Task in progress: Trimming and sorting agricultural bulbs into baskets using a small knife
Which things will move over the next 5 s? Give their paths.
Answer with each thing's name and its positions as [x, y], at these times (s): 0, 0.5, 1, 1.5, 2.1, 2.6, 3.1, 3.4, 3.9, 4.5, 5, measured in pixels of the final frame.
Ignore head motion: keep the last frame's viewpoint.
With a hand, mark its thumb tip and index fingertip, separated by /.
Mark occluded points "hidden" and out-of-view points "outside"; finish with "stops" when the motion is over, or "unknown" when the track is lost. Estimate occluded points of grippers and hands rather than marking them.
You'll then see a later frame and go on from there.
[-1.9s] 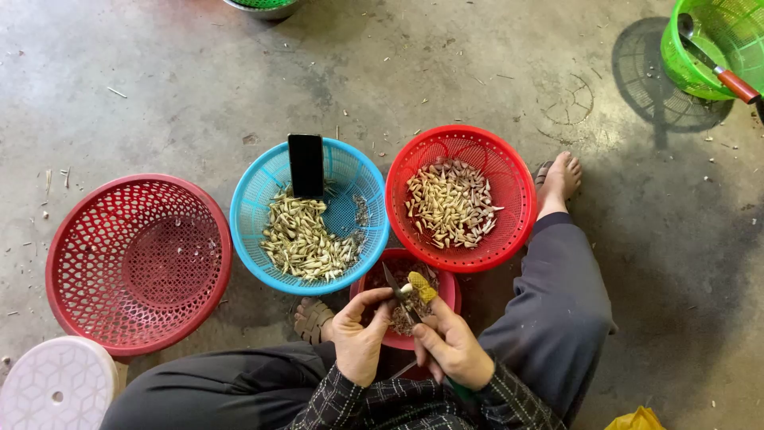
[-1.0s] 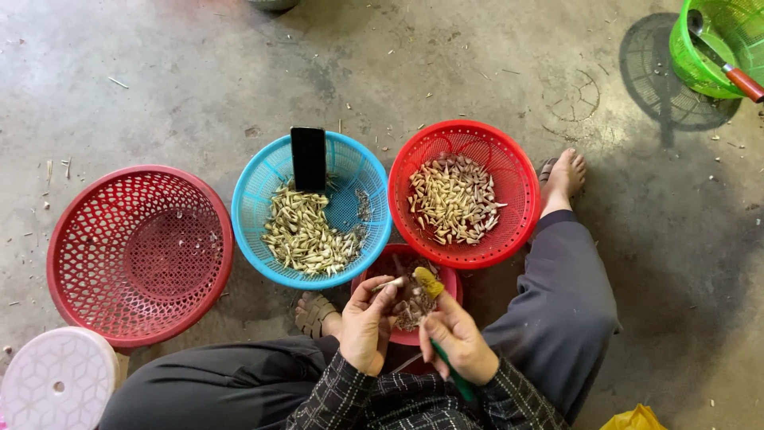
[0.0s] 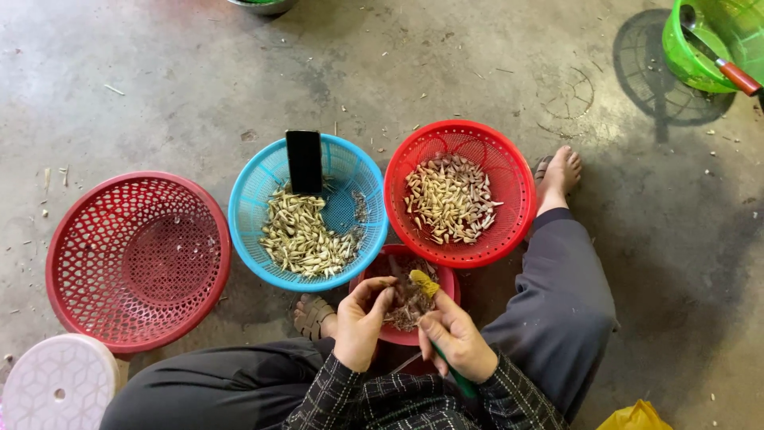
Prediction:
small knife with green handle: [427, 334] [454, 350] [455, 338] [430, 334] [421, 332] [430, 342] [430, 331] [429, 324] [416, 316] [437, 330] [427, 335]
small pale bulb: hidden hidden hidden hidden [392, 294] [398, 293] [404, 290] [408, 288] [407, 296] stops
left hand: [390, 295]/[394, 282] [440, 303]/[438, 283] [355, 236]/[342, 242] [357, 249]/[357, 238] [388, 299]/[390, 292] [389, 302]/[393, 293] unknown
right hand: [425, 321]/[414, 287] [448, 321]/[449, 286] [452, 321]/[459, 277] [425, 319]/[416, 286] [424, 327]/[408, 291] [417, 318]/[410, 285] [469, 271]/[465, 256] [423, 325]/[420, 279] [422, 329]/[414, 290] [433, 323]/[426, 280] [427, 328]/[419, 287]

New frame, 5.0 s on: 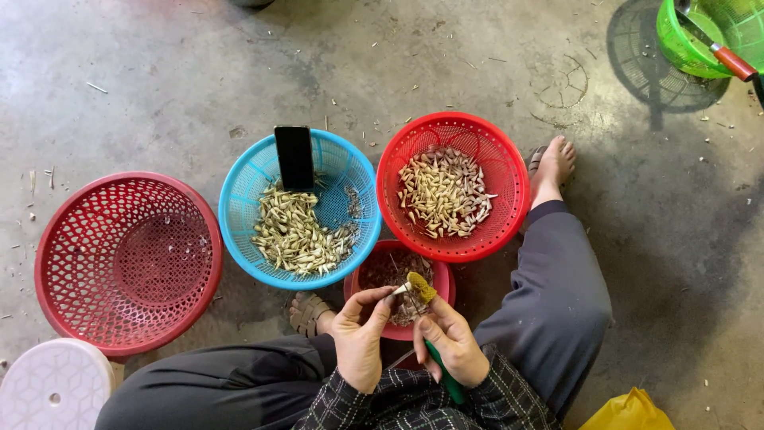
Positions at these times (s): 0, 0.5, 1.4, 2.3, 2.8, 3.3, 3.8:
small knife with green handle: [423, 330] [432, 325] [423, 331] [409, 313] [419, 327] [423, 328] [427, 329]
small pale bulb: [401, 289] [399, 291] [400, 294] [389, 294] [393, 291] [389, 290] [382, 285]
right hand: [422, 324]/[414, 281] [429, 313]/[419, 273] [424, 321]/[410, 286] [413, 328]/[400, 296] [422, 319]/[402, 299] [426, 317]/[409, 288] [424, 317]/[414, 283]

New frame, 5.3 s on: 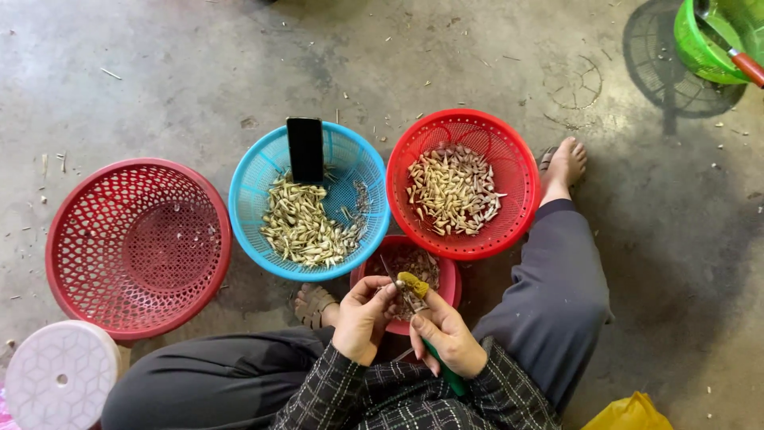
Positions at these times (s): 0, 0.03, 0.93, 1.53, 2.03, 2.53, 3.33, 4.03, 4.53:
small knife with green handle: [417, 320] [417, 321] [420, 331] [407, 313] [425, 327] [406, 314] [415, 321] [485, 317] [461, 300]
left hand: [387, 290]/[387, 283] [388, 291]/[387, 284] [392, 301]/[389, 293] [384, 298]/[392, 285] [385, 298]/[391, 284] [388, 298]/[380, 275] [385, 296]/[389, 284] [449, 270]/[458, 254] [350, 212]/[346, 210]
right hand: [415, 319]/[405, 279] [418, 319]/[405, 282] [422, 324]/[409, 288] [411, 325]/[406, 287] [424, 321]/[414, 282] [411, 328]/[404, 289] [417, 322]/[401, 303] [486, 290]/[494, 258] [461, 313]/[451, 277]

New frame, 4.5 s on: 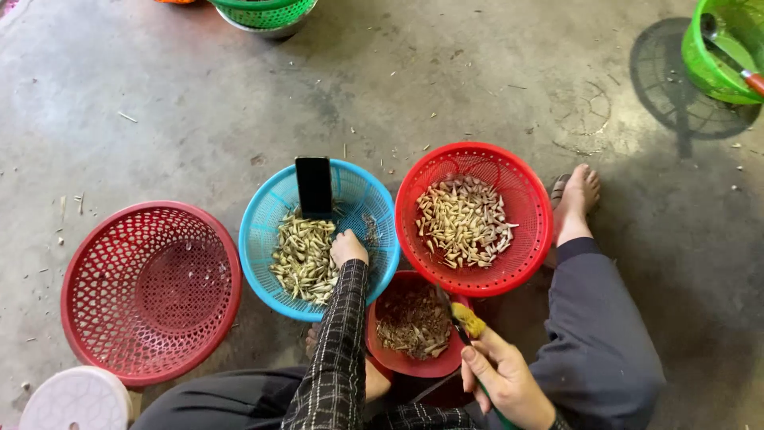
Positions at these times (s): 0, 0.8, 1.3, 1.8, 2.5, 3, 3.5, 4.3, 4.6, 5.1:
small knife with green handle: [464, 338] [440, 366] [438, 363] [434, 365] [417, 362] [406, 353] [405, 351] [404, 346] [419, 358] [468, 363]
small pale bulb: hidden [400, 315] [404, 320] [401, 324] [394, 334] [389, 326] [392, 324] hidden hidden hidden
left hand: [354, 241]/[350, 239] [392, 323]/[394, 314] [395, 328]/[394, 320] [393, 333]/[392, 323] [388, 345]/[388, 331] [383, 337]/[378, 318] [386, 339]/[381, 324] [390, 346]/[385, 335] [404, 353]/[401, 334] [381, 256]/[387, 245]
right hand: [465, 353]/[453, 314] [435, 348]/[411, 314] [439, 355]/[418, 318] [434, 357]/[415, 319] [419, 366]/[403, 320] [413, 372]/[400, 327] [412, 369]/[404, 317] [410, 367]/[399, 329] [425, 373]/[418, 335] [465, 352]/[470, 313]

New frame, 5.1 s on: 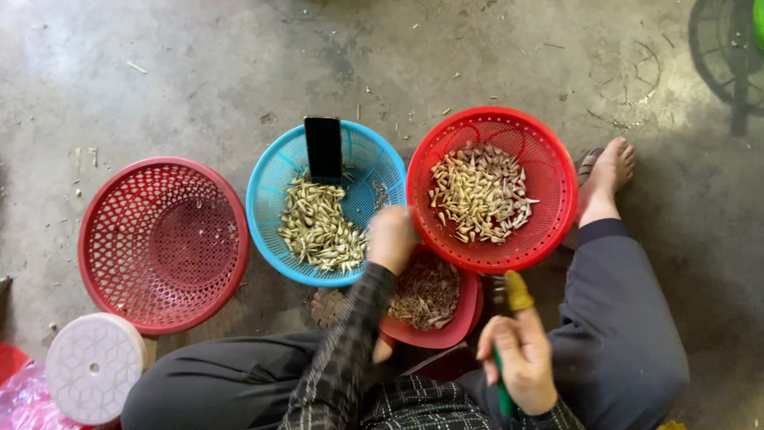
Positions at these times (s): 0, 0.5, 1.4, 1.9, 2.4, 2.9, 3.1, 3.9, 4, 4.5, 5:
small knife with green handle: [498, 338] [440, 315] [448, 338] [444, 332] [447, 342] [435, 328] [451, 336] [502, 343] [486, 340] [448, 332] [435, 328]
small pale bulb: hidden hidden hidden hidden hidden hidden hidden hidden hidden [348, 223] [414, 290]
left hand: [407, 225]/[413, 213] [366, 234]/[361, 237] [407, 300]/[403, 294] [409, 303]/[404, 298] [412, 309]/[408, 303] [408, 303]/[404, 290] [402, 297]/[399, 285] [380, 226]/[386, 223] [345, 223]/[344, 224] [360, 227]/[354, 218] [406, 303]/[404, 288]
right hand: [496, 327]/[503, 287] [444, 332]/[433, 299] [452, 329]/[432, 288] [450, 329]/[431, 290] [446, 326]/[434, 286] [439, 337]/[429, 292] [449, 328]/[433, 291] [503, 319]/[511, 277] [483, 323]/[489, 278] [446, 324]/[433, 291] [432, 335]/[425, 288]

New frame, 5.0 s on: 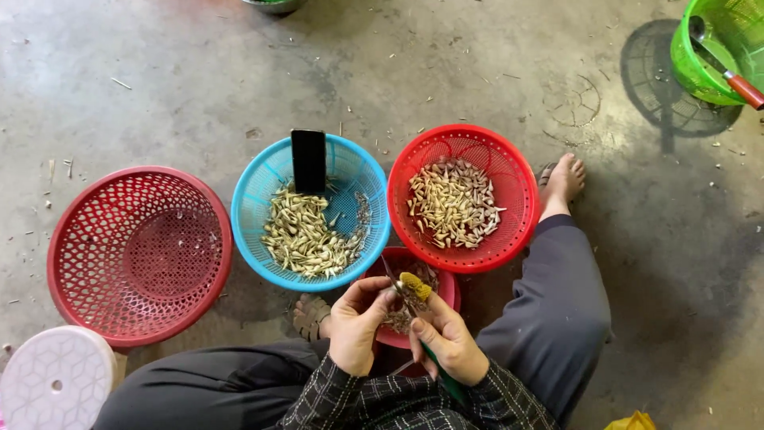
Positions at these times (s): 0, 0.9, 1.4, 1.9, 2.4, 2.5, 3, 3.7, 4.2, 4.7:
small knife with green handle: [417, 319] [415, 312] [410, 312] [411, 312] [421, 337] [405, 316] [419, 330] [409, 320] stops
small pale bulb: [396, 285] [400, 298] [401, 285] [389, 297] [389, 289] [394, 290] [400, 294] [400, 293] [391, 294] [386, 297]
right hand: [414, 325]/[407, 282] [416, 324]/[410, 289] [414, 325]/[408, 285] [407, 323]/[405, 292] [416, 323]/[412, 276] [408, 328]/[407, 282] [418, 324]/[407, 285] [413, 333]/[412, 283] [418, 326]/[404, 303] [411, 331]/[402, 297]

